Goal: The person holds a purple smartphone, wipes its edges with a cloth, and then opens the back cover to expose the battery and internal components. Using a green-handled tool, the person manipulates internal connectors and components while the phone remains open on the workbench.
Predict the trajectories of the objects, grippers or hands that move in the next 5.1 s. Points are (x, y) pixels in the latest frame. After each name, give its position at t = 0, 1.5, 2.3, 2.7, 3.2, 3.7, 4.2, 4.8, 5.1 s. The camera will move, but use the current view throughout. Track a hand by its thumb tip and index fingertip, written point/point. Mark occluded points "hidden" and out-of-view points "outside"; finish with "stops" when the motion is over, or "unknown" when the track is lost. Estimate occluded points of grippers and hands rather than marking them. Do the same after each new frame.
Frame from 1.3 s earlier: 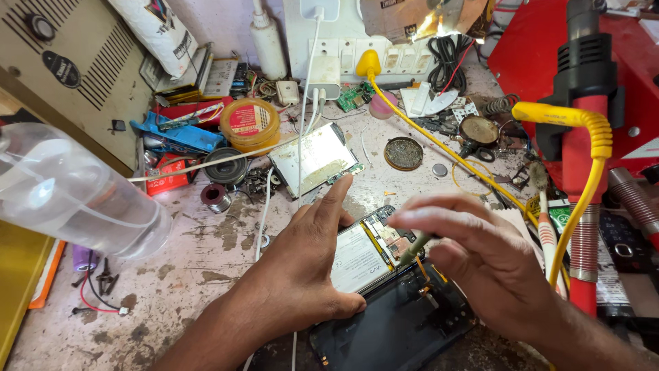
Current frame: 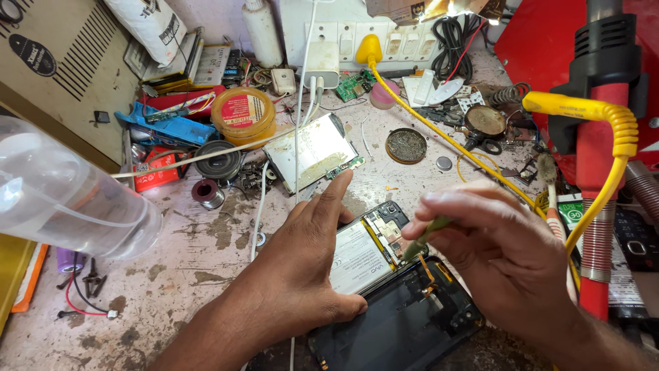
green precision screwdriver: (424, 238) (415, 198) (407, 208) (406, 208) (404, 209) (405, 208) (434, 185) (439, 177) (460, 197)
opened smartphone with exposed battery: (358, 255) (351, 260) (354, 259) (354, 259) (353, 259) (353, 260) (365, 258) (379, 259) (396, 232)
left hand: (359, 307)/(342, 171) (353, 261)/(346, 182) (319, 225)/(342, 180) (317, 225)/(342, 181) (313, 224)/(343, 182) (319, 225)/(342, 182) (378, 242)/(375, 226) (382, 228)/(373, 217) (373, 229)/(362, 240)
right hand: (433, 244)/(431, 203) (424, 194)/(424, 153) (405, 214)/(407, 179) (404, 215)/(409, 179) (403, 214)/(408, 179) (404, 215)/(409, 178) (439, 183)/(458, 139) (442, 178)/(465, 131) (469, 189)/(499, 142)

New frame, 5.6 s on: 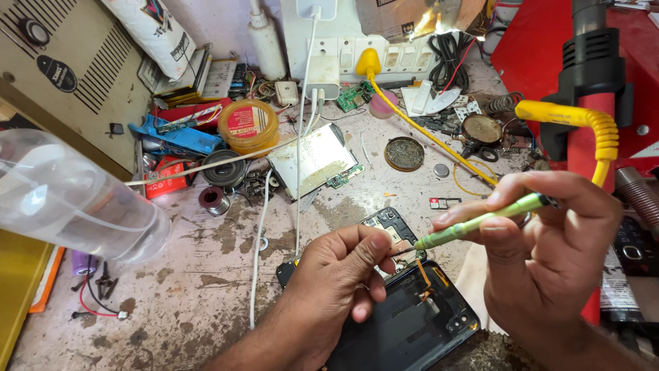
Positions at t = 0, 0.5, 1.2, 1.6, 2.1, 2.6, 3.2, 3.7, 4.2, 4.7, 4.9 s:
green precision screwdriver: (476, 224) (482, 219) (486, 214) (489, 208) (485, 219) (441, 232) (434, 240) (423, 249) (425, 246) (409, 259) (408, 257)
left hand: (379, 237)/(390, 257) (380, 234)/(390, 258) (390, 235)/(396, 248) (386, 233)/(394, 251) (397, 250)/(396, 257) (380, 276)/(399, 263) (374, 278)/(400, 264) (379, 274)/(399, 264) (377, 275)/(401, 263) (380, 274)/(400, 261) (384, 274)/(402, 264)
right hand: (495, 223)/(534, 186) (489, 218)/(536, 179) (501, 208)/(545, 169) (496, 209)/(537, 172) (487, 220)/(529, 171) (432, 232)/(444, 181) (426, 245)/(430, 204) (422, 254)/(422, 221) (422, 255)/(424, 219) (417, 270)/(412, 240) (415, 262)/(419, 229)

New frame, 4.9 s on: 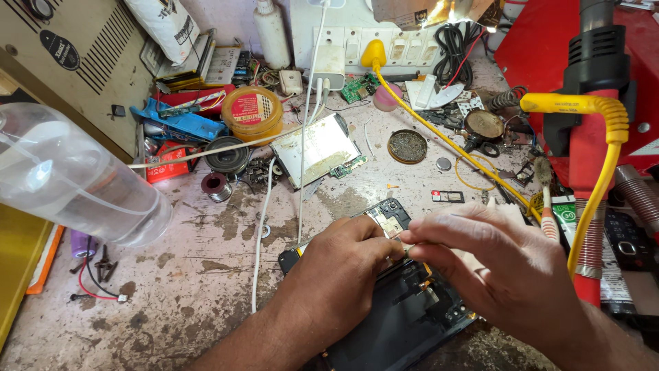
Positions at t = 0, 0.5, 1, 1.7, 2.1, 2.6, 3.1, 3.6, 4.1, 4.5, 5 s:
green precision screwdriver: (408, 248) (427, 233) (425, 239) (437, 231) (455, 218) (440, 264) (454, 230) (461, 227) (477, 209) (500, 223) (506, 206)
opened smartphone with exposed battery: (384, 222) (386, 239) (365, 255) (366, 251) (365, 251) (332, 244) (371, 299) (372, 304) (377, 296) (382, 301) (383, 300)
phone back cover: (402, 314) (402, 314) (402, 314) (402, 314) (403, 313) (382, 277) (411, 250) (405, 248) (403, 229) (403, 226) (345, 220)
left hand: (382, 266)/(400, 257) (374, 259)/(379, 246) (367, 309)/(359, 238) (363, 299)/(352, 228) (359, 295)/(344, 224) (347, 276)/(297, 204) (388, 329)/(387, 223) (338, 350)/(393, 281) (356, 342)/(390, 257) (373, 357)/(402, 277) (393, 351)/(373, 274)
right hand: (414, 254)/(420, 220) (423, 260)/(411, 197) (421, 264)/(401, 196) (415, 253)/(412, 196) (431, 233)/(446, 156) (407, 297)/(443, 290) (435, 240)/(435, 217) (433, 233)/(449, 216) (465, 223)/(450, 202) (471, 246)/(491, 236) (468, 223)/(489, 205)

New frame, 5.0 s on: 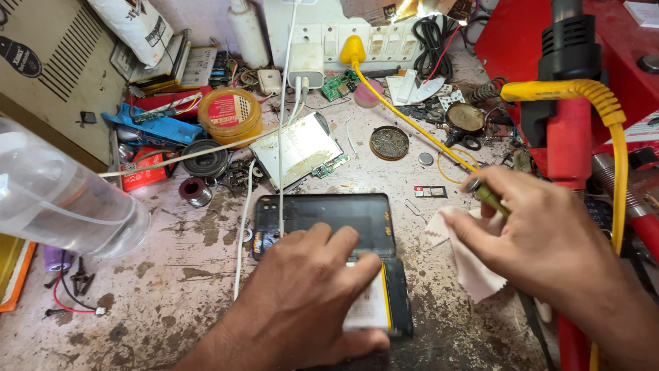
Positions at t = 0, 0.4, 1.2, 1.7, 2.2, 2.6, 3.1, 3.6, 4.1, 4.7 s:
green precision screwdriver: (490, 198) (455, 217) (431, 225) (420, 230) (411, 230) (405, 229) (408, 230) (403, 241) (401, 244) (413, 219)
phone back cover: (327, 220) (313, 212) (316, 216) stops
left hand: (382, 348)/(361, 273) (372, 339)/(343, 267) (381, 354)/(355, 279) (380, 344)/(355, 271) (381, 342)/(353, 267) (377, 340)/(347, 272) (380, 343)/(349, 271) (376, 342)/(351, 268) (377, 344)/(349, 268) (378, 342)/(345, 262)
right hand: (454, 216)/(474, 198) (454, 222)/(481, 163) (422, 234)/(443, 197) (387, 248)/(396, 197) (389, 249)/(364, 207) (424, 229)/(400, 195) (424, 244)/(404, 217) (418, 235)/(409, 207) (425, 247)/(407, 213) (427, 223)/(414, 176)

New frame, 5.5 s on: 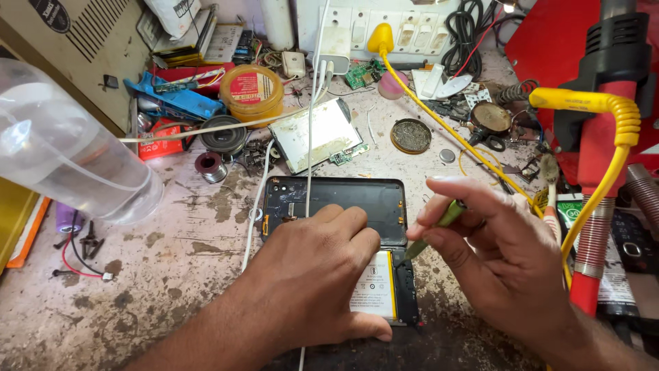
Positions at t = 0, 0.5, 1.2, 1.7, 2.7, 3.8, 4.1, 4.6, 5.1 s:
green precision screwdriver: (435, 229) (424, 238) (408, 252) (412, 265) (429, 248) (420, 251) (413, 261) (444, 245) (441, 239)
opened smartphone with exposed battery: (374, 289) (377, 291) (380, 292) (377, 293) (378, 305) (376, 307) (378, 307) (375, 293) (375, 294)
left hand: (384, 341)/(357, 260) (389, 344)/(361, 263) (388, 340)/(365, 261) (388, 344)/(363, 265) (405, 267)/(413, 186) (411, 283)/(399, 204) (399, 280)/(415, 215) (390, 348)/(399, 232) (394, 351)/(401, 218)
right hand: (432, 240)/(434, 187) (408, 257)/(417, 221) (415, 260)/(415, 229) (426, 268)/(420, 235) (434, 258)/(415, 229) (424, 273)/(417, 226) (417, 286)/(408, 233) (452, 242)/(446, 188) (438, 242)/(434, 192)

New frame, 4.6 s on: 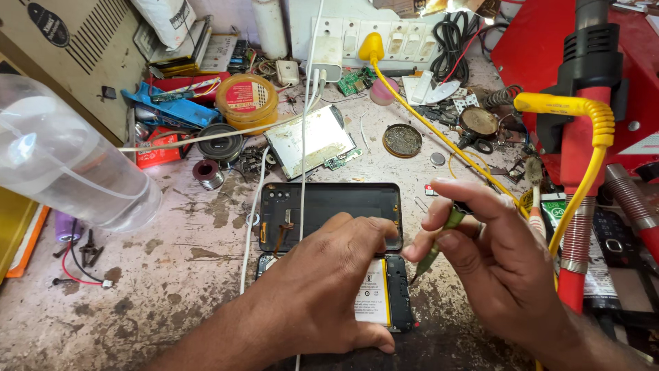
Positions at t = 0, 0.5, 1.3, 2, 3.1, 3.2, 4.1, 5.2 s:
green precision screwdriver: (437, 245) (434, 240) (416, 278) (420, 272) (434, 266) (432, 268) (433, 264) (414, 292)
left hand: (387, 349)/(393, 234) (391, 351)/(394, 220) (392, 349)/(391, 217) (390, 352)/(393, 221) (389, 351)/(393, 226) (389, 353)/(393, 227) (389, 351)/(412, 293) (387, 347)/(398, 232)
right hand: (444, 243)/(438, 190) (431, 243)/(425, 194) (426, 275)/(423, 256) (435, 282)/(426, 250) (445, 259)/(435, 223) (439, 265)/(429, 230) (435, 261)/(428, 225) (427, 303)/(419, 263)

